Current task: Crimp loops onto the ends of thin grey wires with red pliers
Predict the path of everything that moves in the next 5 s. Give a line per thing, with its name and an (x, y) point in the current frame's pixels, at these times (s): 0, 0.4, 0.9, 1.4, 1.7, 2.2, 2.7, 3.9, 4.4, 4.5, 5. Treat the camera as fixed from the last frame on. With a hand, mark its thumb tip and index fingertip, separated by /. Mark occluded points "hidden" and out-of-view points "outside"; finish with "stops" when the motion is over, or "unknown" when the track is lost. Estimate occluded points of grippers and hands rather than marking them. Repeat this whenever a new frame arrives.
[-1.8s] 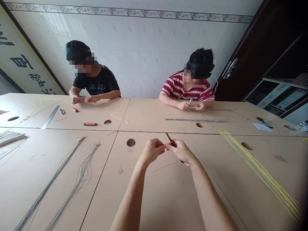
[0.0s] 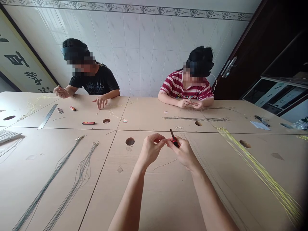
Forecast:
red and black pliers: (175, 141) (174, 142) (177, 141) (178, 140) (176, 141) (178, 140) (182, 142) (182, 143) (178, 144) stops
left hand: (166, 139)/(167, 144) (165, 140)/(165, 147) (165, 136)/(165, 142) (162, 133)/(163, 139) (163, 133)/(163, 139) (167, 136)/(168, 141) (170, 135)/(169, 142) (169, 135)/(170, 143) (170, 141)/(166, 147) (171, 140)/(166, 147) (163, 132)/(163, 132)
right hand: (165, 140)/(167, 144) (165, 142)/(168, 147) (166, 139)/(168, 143) (168, 137)/(167, 140) (165, 139)/(166, 143) (168, 139)/(168, 144) (170, 139)/(170, 145) (172, 141)/(172, 143) (173, 143)/(173, 146) (172, 143)/(172, 146) (167, 145)/(165, 144)

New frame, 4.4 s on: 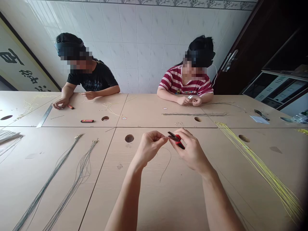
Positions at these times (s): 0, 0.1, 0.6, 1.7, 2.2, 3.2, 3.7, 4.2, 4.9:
red and black pliers: (177, 140) (177, 140) (176, 141) (179, 139) (180, 139) (180, 139) (186, 136) (192, 132) (183, 136)
thin grey wire: (170, 155) (170, 155) (166, 158) (167, 159) (167, 159) (167, 158) (163, 141) (158, 151) (168, 173)
left hand: (169, 137)/(164, 143) (169, 136)/(165, 143) (161, 128)/(161, 128) (167, 134)/(165, 140) (168, 134)/(164, 141) (170, 134)/(166, 141) (148, 153)/(146, 161) (120, 216)/(122, 206) (176, 150)/(176, 162)
right hand: (171, 139)/(171, 142) (171, 139)/(171, 141) (166, 141)/(163, 140) (170, 138)/(172, 143) (170, 137)/(171, 141) (171, 137)/(172, 142) (177, 133)/(179, 139) (183, 130)/(185, 136) (174, 133)/(176, 139)

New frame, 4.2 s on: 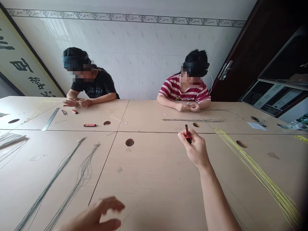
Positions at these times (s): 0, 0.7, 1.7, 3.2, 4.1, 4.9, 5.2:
red and black pliers: (188, 136) (180, 139) (177, 143) (174, 145) stops
thin grey wire: (156, 154) (166, 173) (160, 134) (162, 141) (163, 144) (162, 143) (161, 141)
left hand: (119, 217)/(122, 208) (173, 152)/(173, 164) (145, 125)/(155, 128) (157, 130)/(159, 143) (159, 143)/(160, 146) stops
right hand: (179, 134)/(182, 139) (171, 137)/(173, 142) (168, 140)/(170, 146) (165, 141)/(167, 145) (165, 142)/(166, 146) (164, 143)/(165, 146) (164, 144)/(163, 145)

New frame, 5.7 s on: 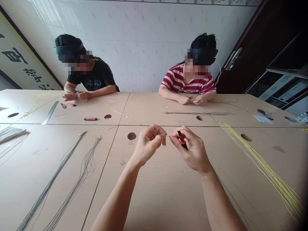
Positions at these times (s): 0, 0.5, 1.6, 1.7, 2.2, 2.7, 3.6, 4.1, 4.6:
left hand: (164, 136)/(164, 138) (168, 137)/(167, 138) (167, 132)/(164, 137) (164, 133)/(162, 135) (160, 138)/(162, 138) (160, 138)/(160, 138) (163, 130)/(154, 146) (164, 127)/(170, 134) (167, 134)/(165, 141)

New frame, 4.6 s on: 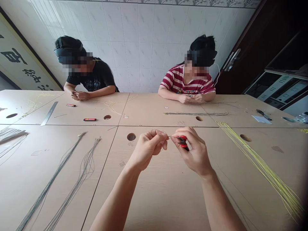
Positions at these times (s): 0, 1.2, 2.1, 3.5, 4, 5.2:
red and black pliers: (183, 142) (182, 143) (182, 153) (183, 154) (183, 154) (184, 157)
thin grey wire: (169, 137) (163, 144) (166, 152) (167, 152) (168, 153) (169, 156)
left hand: (167, 134)/(165, 142) (159, 146)/(160, 148) (162, 153)/(163, 155) (163, 154)/(164, 156) (163, 155)/(164, 157) (164, 158)/(165, 159)
right hand: (173, 139)/(173, 140) (174, 148)/(176, 151) (182, 168)/(186, 167) (185, 168)/(188, 169) (185, 169)/(189, 169) (188, 172)/(192, 172)

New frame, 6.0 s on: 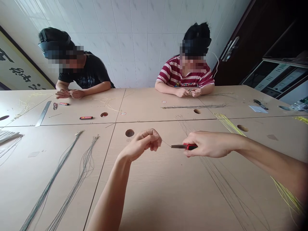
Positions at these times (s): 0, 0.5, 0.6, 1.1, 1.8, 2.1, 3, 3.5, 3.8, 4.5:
red and black pliers: (186, 146) (181, 151) (182, 152) (181, 153) (181, 150) (181, 153) (184, 153) (184, 151) (183, 151) (184, 154)
thin grey wire: (165, 142) (166, 149) (166, 149) (165, 152) (162, 148) (161, 151) (168, 156) (168, 155) (168, 156) (167, 159)
left hand: (159, 137)/(157, 144) (168, 137)/(162, 143) (168, 137)/(163, 143) (170, 140)/(162, 147) (154, 134)/(151, 143) (156, 131)/(151, 139) (166, 156)/(164, 167) (162, 157)/(159, 163) (160, 158)/(157, 163) (160, 161)/(156, 165)
right hand: (187, 155)/(198, 152) (190, 151)/(192, 156) (190, 150)/(190, 155) (193, 147)/(190, 155) (192, 147)/(188, 152) (191, 149)/(188, 156) (194, 146)/(192, 153) (191, 144)/(190, 150) (190, 145)/(189, 151) (190, 148)/(188, 153)

